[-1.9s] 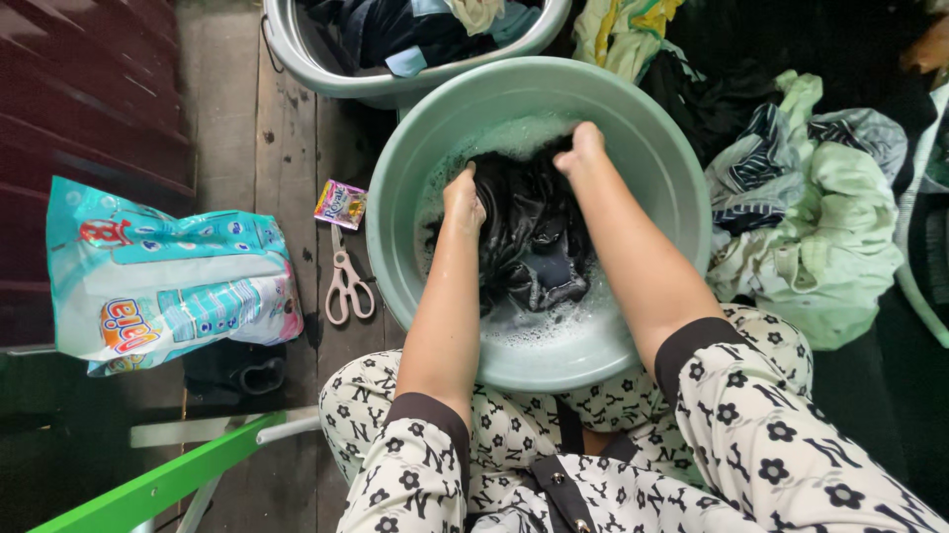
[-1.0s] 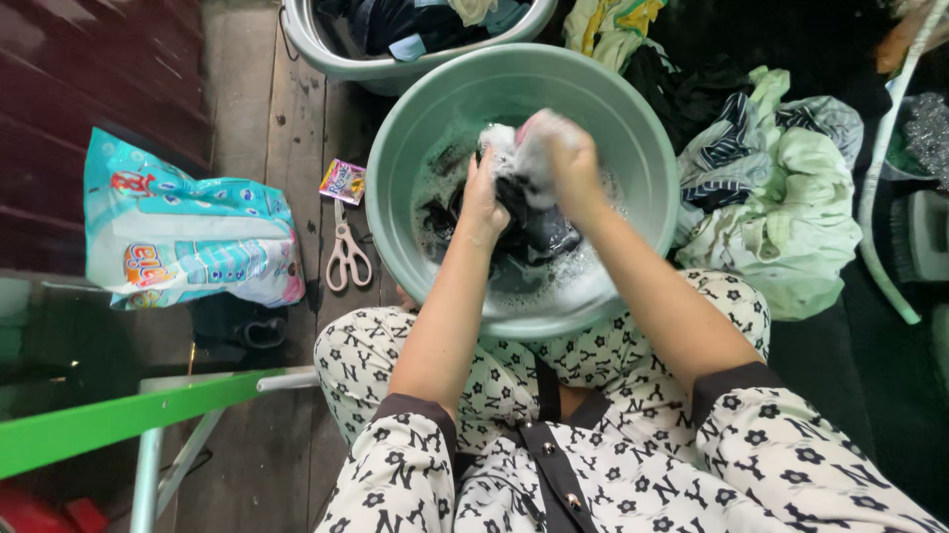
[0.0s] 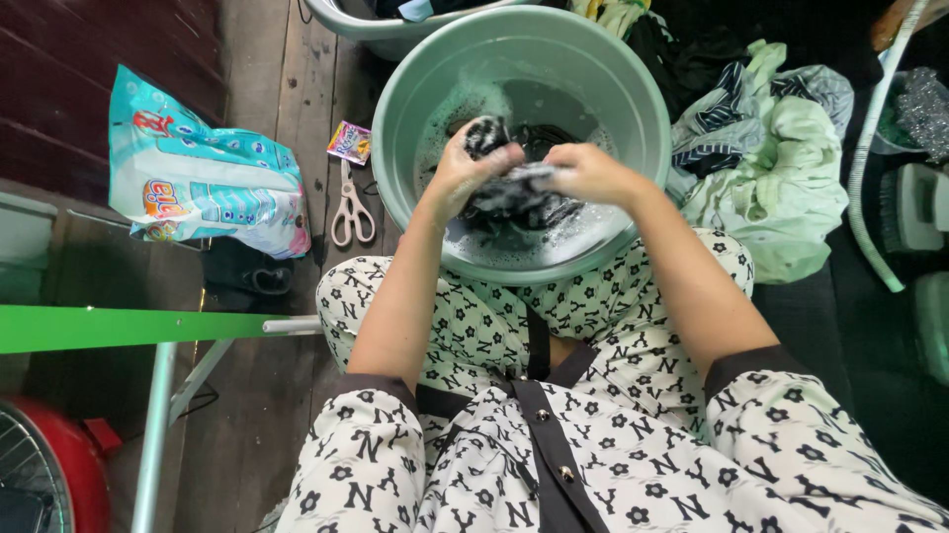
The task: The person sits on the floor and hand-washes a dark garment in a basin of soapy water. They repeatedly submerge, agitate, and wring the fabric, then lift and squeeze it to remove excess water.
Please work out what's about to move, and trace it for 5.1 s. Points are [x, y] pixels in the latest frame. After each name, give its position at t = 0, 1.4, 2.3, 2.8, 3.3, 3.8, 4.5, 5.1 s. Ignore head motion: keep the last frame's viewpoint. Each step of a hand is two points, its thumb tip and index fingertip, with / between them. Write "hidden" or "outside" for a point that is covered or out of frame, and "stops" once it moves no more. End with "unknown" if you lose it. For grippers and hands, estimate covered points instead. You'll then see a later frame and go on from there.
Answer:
black wet garment: [519, 181] [497, 175] [510, 184] [507, 191] [570, 143] [523, 183] [530, 175] [555, 198]
left hand: [517, 151]/[511, 129] [494, 126]/[492, 108] [490, 132]/[509, 130] [524, 155]/[505, 161] [508, 149]/[517, 127] [495, 138]/[515, 139] [477, 165]/[473, 145] [541, 231]/[542, 231]
right hand: [540, 184]/[537, 180] [506, 176]/[515, 161] [472, 186]/[489, 182] [515, 189]/[518, 181] [718, 49]/[680, 16] [500, 139]/[514, 131] [618, 148]/[595, 121] [554, 238]/[555, 233]

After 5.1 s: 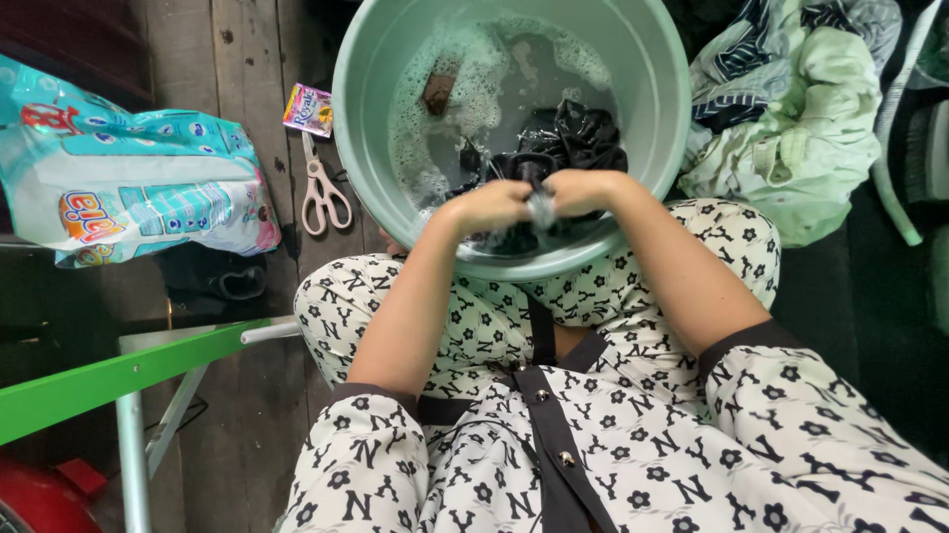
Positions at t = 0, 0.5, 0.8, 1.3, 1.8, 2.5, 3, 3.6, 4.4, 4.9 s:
black wet garment: [546, 175] [508, 158] [539, 139] [520, 164] [511, 160] [488, 147] [510, 141] [512, 150] [505, 146] [514, 148]
left hand: [532, 212]/[533, 211] [491, 145]/[471, 93] [503, 143]/[488, 131] [464, 109]/[487, 111] [484, 116]/[473, 120] [426, 118]/[434, 118] [385, 124]/[383, 124] [448, 96]/[457, 96] [483, 232]/[480, 218] [514, 181]/[504, 152]
right hand: [546, 217]/[547, 210] [544, 129]/[533, 125] [673, 23]/[598, 27] [451, 110]/[469, 103] [511, 88]/[525, 94] [468, 48]/[468, 49] [404, 120]/[384, 111] [437, 67]/[448, 71] [535, 237]/[518, 208] [534, 87]/[524, 88]

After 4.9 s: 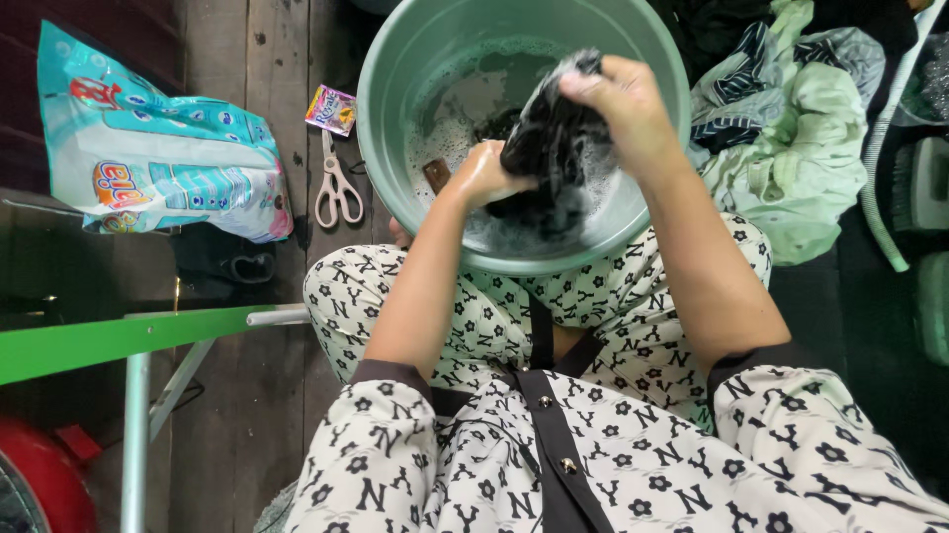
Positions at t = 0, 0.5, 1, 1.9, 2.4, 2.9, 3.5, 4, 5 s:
black wet garment: [546, 151] [524, 160] [527, 159] [527, 157] [537, 165] [531, 156] [523, 163] [527, 171] [487, 142]
left hand: [540, 185]/[531, 156] [479, 99]/[501, 114] [510, 99]/[507, 99] [476, 123]/[502, 92] [521, 100]/[508, 124] [523, 124]/[510, 108] [533, 235]/[529, 229] [483, 106]/[487, 114] [416, 110]/[415, 112]
right hand: [577, 88]/[566, 89] [526, 105]/[524, 107] [521, 109]/[523, 92] [501, 139]/[547, 94] [562, 154]/[552, 92] [569, 124]/[573, 105] [562, 220]/[560, 220] [566, 167]/[570, 154] [458, 32]/[463, 22]

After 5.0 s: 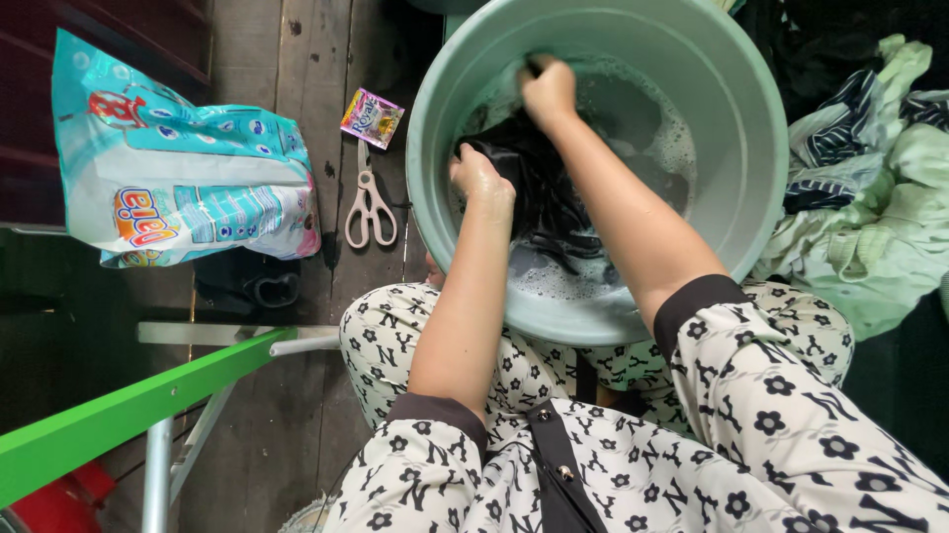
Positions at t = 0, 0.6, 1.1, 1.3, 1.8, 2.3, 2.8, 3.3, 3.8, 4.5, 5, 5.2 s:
black wet garment: [534, 181] [550, 176] [589, 199] [593, 210] [687, 151] [582, 199] [596, 203] [640, 180] [600, 206] [602, 215] [561, 211] [570, 207]
left hand: [464, 142]/[460, 141] [474, 125]/[476, 127] [565, 117]/[563, 146] [611, 205]/[585, 168] [583, 157]/[583, 143] [544, 131]/[562, 131] [612, 179]/[588, 172] [583, 164]/[579, 153] [540, 148]/[569, 155] [596, 211]/[582, 170] [481, 166]/[497, 151] [477, 207]/[484, 196]
right hand: [518, 67]/[524, 56] [561, 108]/[535, 92] [594, 123]/[612, 108] [606, 203]/[604, 186] [938, 50]/[820, 36] [552, 155]/[576, 152] [608, 186]/[605, 138] [769, 129]/[760, 85] [532, 204]/[540, 203] [638, 162]/[618, 168] [598, 222]/[609, 178] [575, 267]/[563, 237]

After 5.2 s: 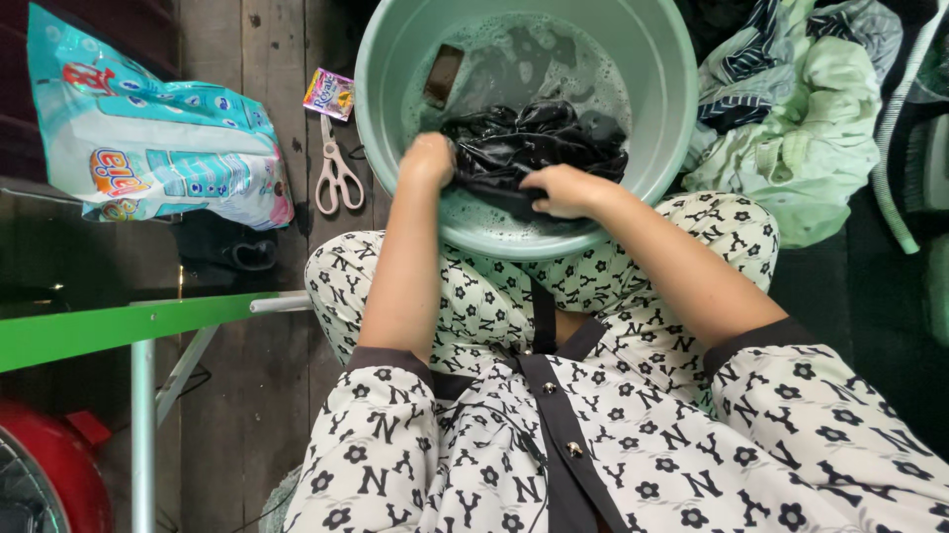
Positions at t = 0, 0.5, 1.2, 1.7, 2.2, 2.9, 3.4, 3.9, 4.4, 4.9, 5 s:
black wet garment: [526, 155] [540, 159] [557, 95] [548, 152] [529, 143] [547, 133] [538, 144] [614, 106] [554, 127] [517, 146] [523, 141]
left hand: [440, 168]/[446, 157] [512, 170]/[525, 165] [465, 69]/[484, 68] [497, 99]/[511, 100] [499, 63]/[509, 92] [502, 88]/[514, 88] [512, 70]/[515, 84] [533, 123]/[528, 117] [490, 95]/[511, 99] [478, 76]/[463, 65] [483, 104]/[459, 73]
right hand: [533, 209]/[520, 183] [533, 199]/[520, 177] outside [489, 51]/[513, 58] [544, 120]/[527, 46] [631, 7]/[624, 22] [518, 93]/[532, 60] outside [487, 100]/[498, 94] [509, 120]/[530, 95] [562, 134]/[570, 103]

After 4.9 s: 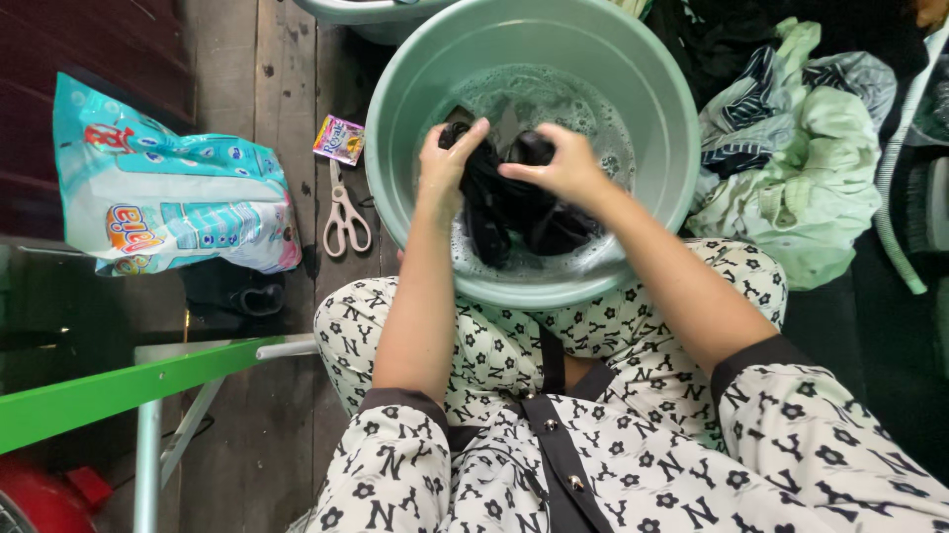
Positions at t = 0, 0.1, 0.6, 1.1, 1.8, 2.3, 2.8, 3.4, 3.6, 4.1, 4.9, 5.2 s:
black wet garment: [519, 195] [525, 190] [524, 186] [553, 169] [513, 161] [513, 136] [515, 168] [541, 191] [588, 171] [533, 185] [576, 165] [522, 187]
left hand: [482, 133]/[468, 122] [486, 157]/[463, 129] [444, 131]/[450, 135] [480, 127]/[489, 131] [450, 108]/[460, 102] [464, 89]/[485, 89] [520, 171]/[519, 171] [529, 203]/[515, 191] [522, 199]/[515, 188] [507, 160]/[519, 163] [513, 194]/[525, 188] [508, 156]/[534, 152]
right hand: [511, 173]/[530, 150] [561, 183]/[568, 154] [588, 176]/[595, 172] [609, 105]/[602, 108] [487, 82]/[496, 72] [533, 85]/[531, 75] [533, 153]/[547, 154] [584, 148]/[570, 154] [702, 87]/[660, 60] [505, 197]/[518, 194] [666, 97]/[633, 85] [510, 176]/[528, 175]

